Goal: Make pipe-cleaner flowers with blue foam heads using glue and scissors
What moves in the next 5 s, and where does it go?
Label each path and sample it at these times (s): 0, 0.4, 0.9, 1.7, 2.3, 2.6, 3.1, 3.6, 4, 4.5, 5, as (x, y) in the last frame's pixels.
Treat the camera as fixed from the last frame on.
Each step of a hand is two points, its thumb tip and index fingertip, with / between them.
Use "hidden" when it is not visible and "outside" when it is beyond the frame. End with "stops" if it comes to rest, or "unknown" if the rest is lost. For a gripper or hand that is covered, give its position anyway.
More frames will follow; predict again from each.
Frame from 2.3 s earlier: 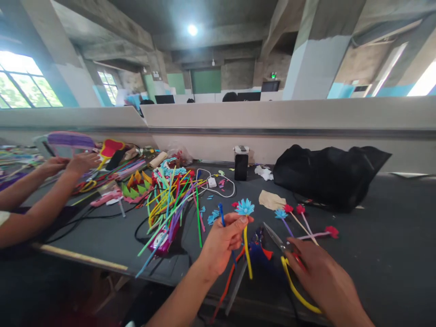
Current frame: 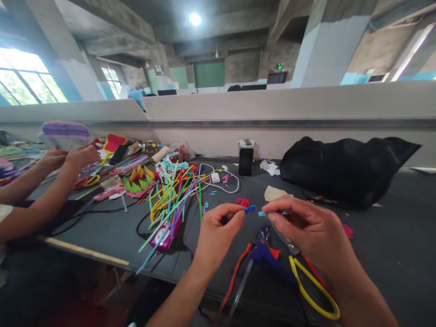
dark blue pipe cleaner: (241, 212) (242, 215) (242, 217) (242, 219) (242, 218) (243, 213) (225, 230) (213, 223) stops
blue hot glue gun: (264, 253) (264, 253) (264, 253) (264, 253) (264, 253) (264, 253) (264, 253) (264, 252) (271, 247) (284, 222) (250, 211)
small light blue petal: (262, 214) (257, 214) (258, 215) (259, 216) (261, 216) (256, 203) (236, 195) (215, 189) (208, 191) (198, 185) (197, 183)
left hand: (246, 213)/(247, 215) (247, 217)/(250, 218) (247, 219)/(251, 219) (248, 221)/(252, 222) (249, 219)/(250, 221) (245, 211)/(246, 219) (234, 207)/(237, 214) (220, 202)/(223, 205) (217, 201)/(221, 203) (212, 200)/(215, 203) (214, 197)/(215, 201)
right hand: (270, 216)/(265, 214) (266, 214)/(265, 207) (267, 215)/(266, 209) (267, 217)/(266, 212) (266, 216)/(265, 210) (271, 212)/(269, 200) (263, 221)/(261, 220) (274, 258)/(273, 253) (282, 255)/(279, 246) (279, 236)/(270, 226) (251, 235)/(251, 218)

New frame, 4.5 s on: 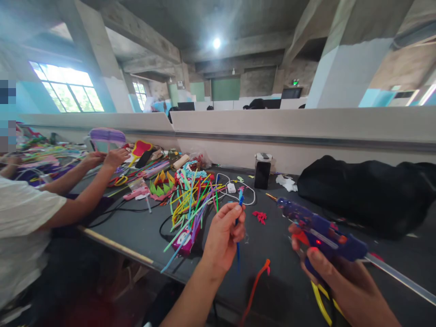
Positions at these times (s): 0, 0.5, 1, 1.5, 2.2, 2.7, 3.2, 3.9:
dark blue pipe cleaner: (238, 229) (239, 228) (240, 229) (240, 229) (240, 228) (240, 228) (235, 225) (246, 224)
blue hot glue gun: (319, 234) (285, 225) (287, 227) (286, 227) (287, 227) (288, 228) (294, 232) (302, 239)
small light blue petal: (241, 193) (241, 194) (243, 195) (243, 195) (244, 195) (243, 196) (239, 193) (253, 211)
left hand: (242, 208)/(243, 211) (242, 206)/(242, 210) (243, 206)/(243, 211) (243, 206)/(243, 210) (245, 207)/(244, 210) (244, 207)/(243, 211) (239, 206)/(241, 210) (251, 218)/(249, 226)
right hand: (307, 250)/(296, 240) (277, 246)/(275, 230) (278, 247)/(277, 232) (278, 246)/(277, 233) (278, 245)/(279, 228) (278, 246)/(278, 229) unknown

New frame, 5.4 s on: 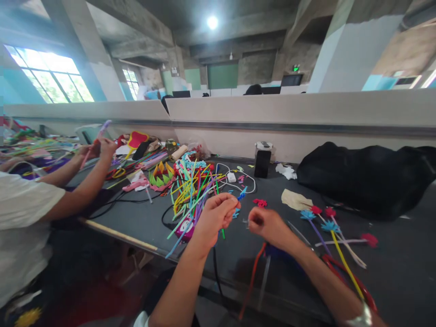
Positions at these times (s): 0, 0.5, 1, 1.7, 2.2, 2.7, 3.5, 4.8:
dark blue pipe cleaner: (235, 205) (262, 205) (265, 209) (268, 210) (270, 209) (271, 209) (260, 223) (237, 216)
blue hot glue gun: (275, 253) (275, 253) (275, 253) (275, 253) (275, 253) (275, 253) (275, 253) (284, 243)
small light blue petal: (245, 191) (273, 198) (277, 203) (280, 202) (281, 202) (282, 201) (268, 189) (248, 183)
small light blue petal: hidden (282, 213) (278, 207) (279, 205) (281, 204) (282, 204) (270, 191) (250, 185)
left hand: (239, 199)/(239, 208) (266, 205)/(262, 215) (268, 210)/(267, 220) (271, 210)/(272, 218) (275, 211)/(274, 217) (276, 212)/(275, 218) (267, 200)/(268, 207) (246, 194)/(245, 200)
right hand: (249, 225)/(250, 226) (285, 210)/(288, 210) (283, 208)/(285, 208) (285, 205)/(285, 208) (285, 204)/(285, 208) (287, 204)/(285, 208) (290, 204)/(286, 204) (292, 252)/(290, 249)

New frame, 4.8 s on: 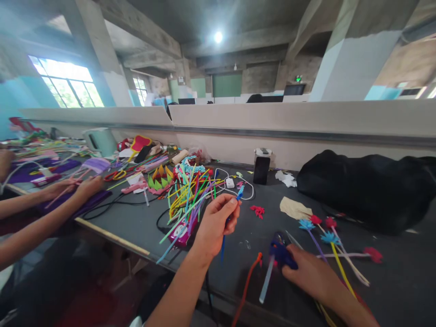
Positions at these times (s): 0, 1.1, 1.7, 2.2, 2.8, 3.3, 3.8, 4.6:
dark blue pipe cleaner: (228, 223) (249, 208) (251, 208) (250, 210) (239, 229) (238, 235) (237, 241) (206, 228)
blue hot glue gun: (281, 253) (300, 235) (302, 234) (302, 234) (300, 235) (299, 235) (299, 236) (269, 251)
small light blue petal: (241, 189) (256, 198) (258, 198) (258, 198) (257, 199) (257, 198) (256, 199) (217, 186)
small light blue petal: (243, 191) (257, 200) (259, 200) (259, 200) (260, 201) (260, 200) (260, 200) (218, 188)
left hand: (239, 200)/(237, 207) (250, 208)/(249, 217) (253, 208)/(251, 218) (253, 207)/(252, 216) (253, 207)/(252, 216) (253, 208)/(252, 216) (252, 209)/(250, 218) (215, 195)/(216, 200)
right hand: (289, 264)/(287, 261) (290, 247)/(290, 240) (291, 247)/(292, 246) (291, 247)/(292, 242) (292, 249)/(292, 243) (291, 250)/(292, 243) (291, 252)/(292, 241) (284, 261)/(278, 254)

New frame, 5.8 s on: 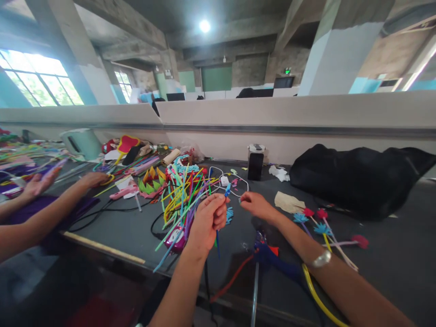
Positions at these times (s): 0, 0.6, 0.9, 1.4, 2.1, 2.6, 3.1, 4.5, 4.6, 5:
dark blue pipe cleaner: (219, 225) (248, 240) (250, 241) (251, 241) (254, 246) (255, 243) (261, 234) (260, 231) (261, 231) (263, 231)
small light blue petal: (228, 187) (257, 198) (259, 200) (262, 201) (269, 210) (271, 211) (272, 212) (268, 210) (269, 211) (272, 214)
small light blue petal: (230, 188) (259, 200) (260, 201) (263, 203) (270, 211) (273, 213) (275, 214) (271, 212) (272, 214) (274, 215)
small light blue petal: hidden (263, 213) (265, 216) (274, 216) (274, 217) (275, 219) stops
left hand: (226, 197)/(227, 202) (260, 212)/(255, 219) (263, 214)/(255, 224) (265, 217)/(266, 228) (268, 223)/(274, 237) (271, 226)/(272, 239) (274, 226)/(269, 243) (269, 224)/(271, 235) (270, 225)/(270, 240) (270, 227)/(261, 244)
right hand: (236, 202)/(237, 203) (262, 217)/(264, 221) (261, 222)/(263, 222) (280, 216)/(278, 217) (282, 217)/(279, 218) (283, 218)/(282, 222) (282, 218)/(281, 223) (285, 219)/(285, 226) stops

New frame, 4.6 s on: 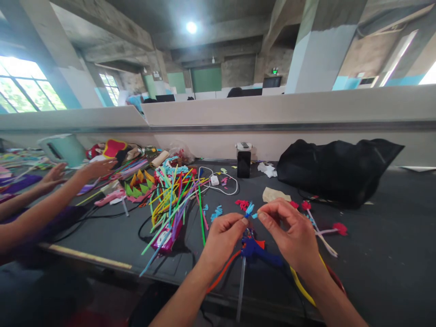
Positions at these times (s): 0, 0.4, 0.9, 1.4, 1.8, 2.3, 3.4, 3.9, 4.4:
dark blue pipe cleaner: (241, 227) (243, 227) (244, 226) (244, 227) (245, 226) (238, 215) (184, 218) (189, 220) (214, 226)
small light blue petal: (249, 207) (252, 209) (251, 210) (252, 210) (251, 210) (243, 202) (184, 179) (189, 183) (220, 190)
small light blue petal: (251, 209) (254, 210) (254, 211) (254, 211) (254, 211) (245, 204) (185, 180) (190, 183) (222, 190)
small light blue petal: (255, 216) (254, 216) (254, 216) (254, 216) (254, 216) (247, 206) (186, 182) (191, 185) (222, 193)
left hand: (249, 220)/(250, 234) (250, 222)/(242, 239) (251, 223)/(243, 240) (251, 223)/(243, 241) (251, 223)/(240, 240) (242, 215)/(245, 225) (186, 192)/(190, 194) (191, 193)/(195, 196) (222, 200)/(224, 204)
right hand: (262, 213)/(262, 219) (262, 213)/(262, 220) (261, 213)/(261, 221) (260, 213)/(261, 221) (260, 213)/(260, 220) (266, 211)/(266, 206) (207, 207)/(209, 203) (201, 204)/(203, 199) (244, 207)/(242, 203)

